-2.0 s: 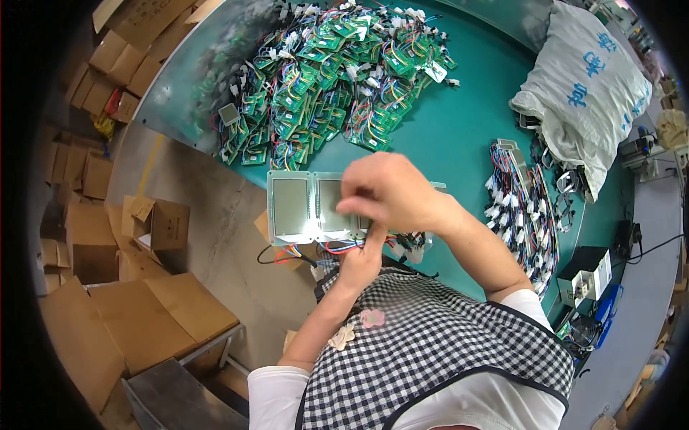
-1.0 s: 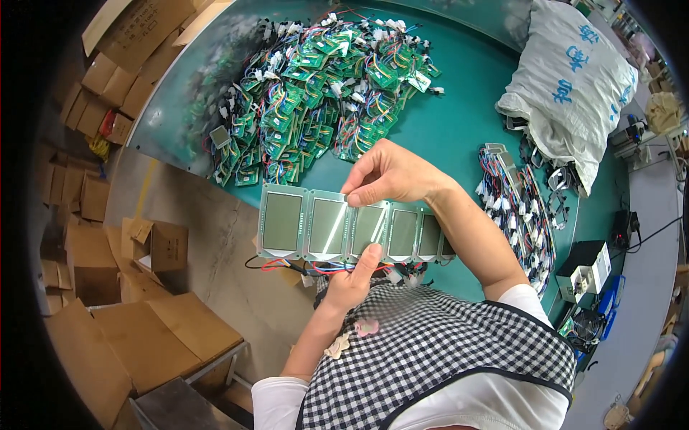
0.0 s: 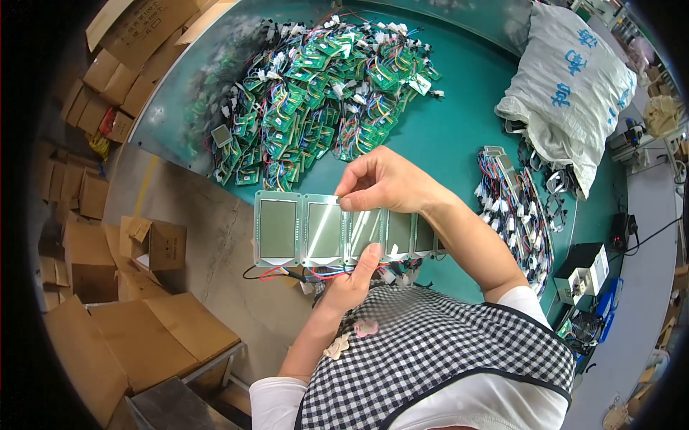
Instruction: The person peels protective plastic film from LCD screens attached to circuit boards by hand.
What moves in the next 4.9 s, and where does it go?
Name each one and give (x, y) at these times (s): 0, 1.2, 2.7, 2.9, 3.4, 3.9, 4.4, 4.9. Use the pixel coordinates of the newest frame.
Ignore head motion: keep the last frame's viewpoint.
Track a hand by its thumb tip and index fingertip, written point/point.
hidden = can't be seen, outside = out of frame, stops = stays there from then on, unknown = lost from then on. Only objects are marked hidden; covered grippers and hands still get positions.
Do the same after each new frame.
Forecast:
green circuit board strip with LCD screens and wires: (349, 232) (320, 225) (328, 214) (345, 205) (352, 205) (312, 226) (328, 226) (339, 230)
left hand: (374, 249)/(378, 236) (360, 237)/(358, 221) (363, 220)/(334, 201) (363, 223)/(333, 207) (365, 219)/(335, 203) (367, 236)/(360, 224) (366, 234)/(366, 230) (375, 243)/(375, 237)
right hand: (343, 208)/(341, 201) (340, 249)/(347, 248) (278, 265)/(284, 239) (274, 277)/(293, 244) (276, 262)/(291, 239) (303, 256)/(304, 232) (296, 216)/(300, 200) (302, 210)/(300, 202)

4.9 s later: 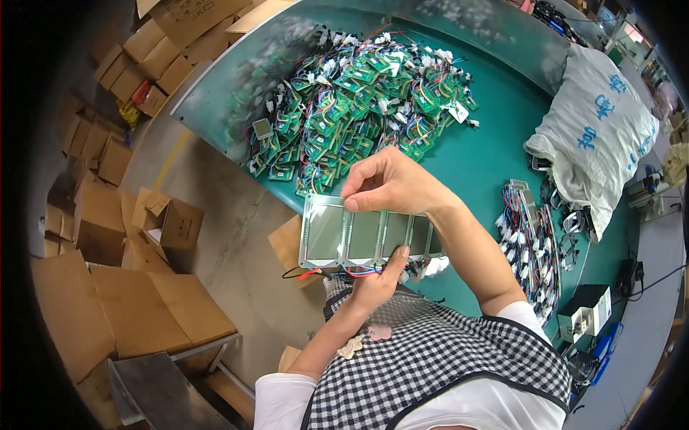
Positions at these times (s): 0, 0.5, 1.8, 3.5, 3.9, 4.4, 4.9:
green circuit board strip with LCD screens and wires: (375, 234) (373, 235) (373, 233) (399, 220) (406, 203) (434, 244) (403, 230)
left hand: (403, 253)/(404, 247) (405, 255)/(406, 248) (411, 247)/(410, 234) (322, 220)/(336, 217) (332, 219)/(344, 213) (405, 243)/(417, 236) (394, 248)/(385, 234)

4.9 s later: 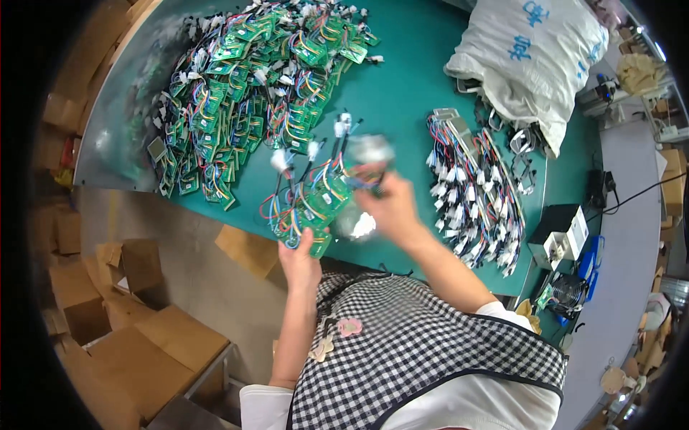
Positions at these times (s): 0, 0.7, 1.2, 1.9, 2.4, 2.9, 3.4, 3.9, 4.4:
green circuit board strip with LCD screens and wires: (319, 204) (301, 189) (305, 165) (313, 93) (301, 116) stops
green circuit board strip with LCD screens and wires: (501, 177) (501, 177) (501, 177) (501, 177) (501, 177) (501, 177) (490, 138) (300, 213) (259, 221)
left hand: (311, 229)/(300, 215) (267, 212)/(265, 199) (277, 179)/(280, 170) (305, 93)/(312, 96) (315, 110)/(314, 78) (329, 200)/(327, 179) (421, 209)/(419, 184) (330, 242)/(335, 205) (281, 244)/(278, 218)
right hand: (362, 191)/(364, 174) (315, 172)/(307, 154) (308, 158)/(299, 138) (301, 85)/(307, 55) (473, 89)/(479, 81) (504, 185)/(516, 189) (499, 189)/(529, 154) (348, 204)/(336, 158) (288, 213)/(271, 186)

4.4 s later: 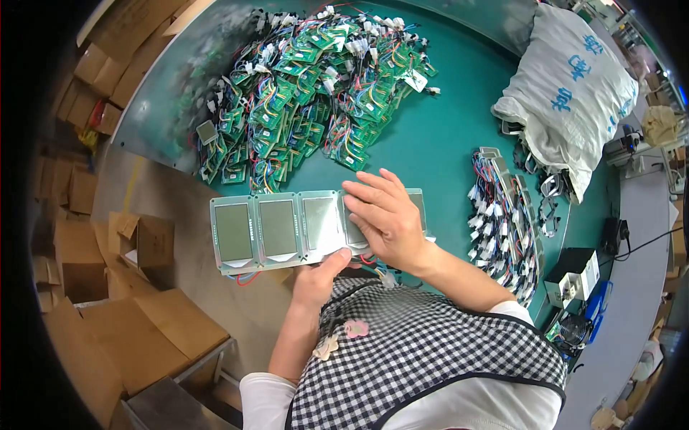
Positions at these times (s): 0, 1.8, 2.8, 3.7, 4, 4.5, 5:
green circuit board strip with LCD screens and wires: (321, 226) (307, 227) (320, 236) (309, 240) (296, 233) (294, 234) (271, 220)
left hand: (342, 250)/(341, 226) (301, 242)/(317, 220) (319, 267)/(311, 233) (328, 268)/(318, 233) (327, 255)/(315, 223) (331, 245)/(323, 222) (285, 237)/(272, 217)
right hand: (354, 223)/(346, 195) (356, 246)/(372, 223) (368, 224)/(359, 215) (360, 217)/(363, 215) (342, 216)/(362, 194) (347, 193)/(349, 182) (404, 219)/(407, 217)

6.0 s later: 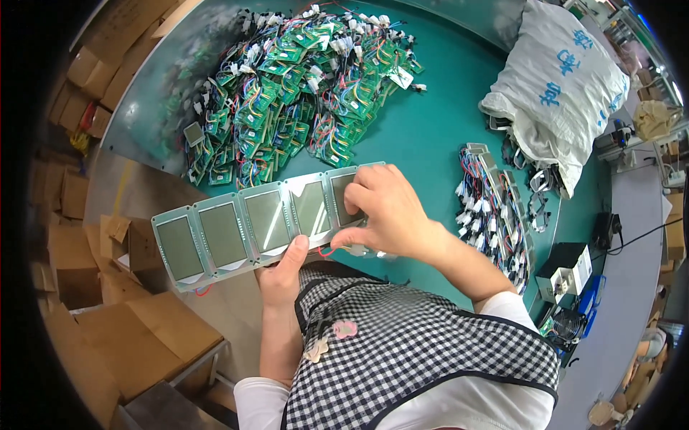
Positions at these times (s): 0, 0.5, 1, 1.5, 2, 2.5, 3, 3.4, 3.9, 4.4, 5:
green circuit board strip with LCD screens and wires: (282, 218) (279, 217) (274, 220) (278, 219) (276, 220) (275, 228) (290, 243) (271, 229) (281, 220) (280, 225) (296, 212)
left hand: (298, 239)/(280, 211) (287, 239)/(269, 214) (284, 246)/(264, 220) (284, 251)/(265, 217) (283, 255)/(264, 220) (289, 256)/(270, 229) (314, 255)/(312, 235) (288, 245)/(276, 228) (288, 245)/(273, 218) (287, 251)/(270, 220) (273, 252)/(258, 218)
right hand: (341, 232)/(357, 209) (359, 195)/(369, 191) (351, 205)/(386, 145) (354, 203)/(367, 152) (354, 200)/(356, 167) (352, 197)/(361, 165) (330, 187)/(360, 159) (372, 213)/(374, 212) (367, 224)/(390, 201) (372, 207)/(381, 198) (389, 205)/(379, 200)

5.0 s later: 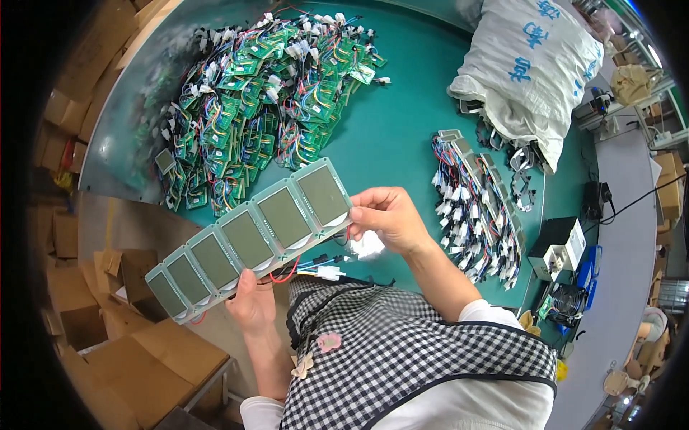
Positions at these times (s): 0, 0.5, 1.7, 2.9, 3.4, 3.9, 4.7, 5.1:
green circuit board strip with LCD screens and wires: (262, 232) (259, 236) (242, 250) (271, 245) (269, 245) (287, 251) (286, 257) (286, 257)
left hand: (246, 274)/(229, 242) (244, 285)/(227, 248) (265, 260)/(256, 248) (320, 254)/(316, 252) (317, 264)/(311, 253) (316, 284)/(309, 262) (316, 290)/(312, 262) (321, 293)/(312, 263)
right hand: (353, 212)/(344, 208) (354, 212)/(343, 209) (357, 225)/(364, 223) (284, 264)/(295, 244) (296, 258)/(303, 239) (305, 231)/(299, 221) stops

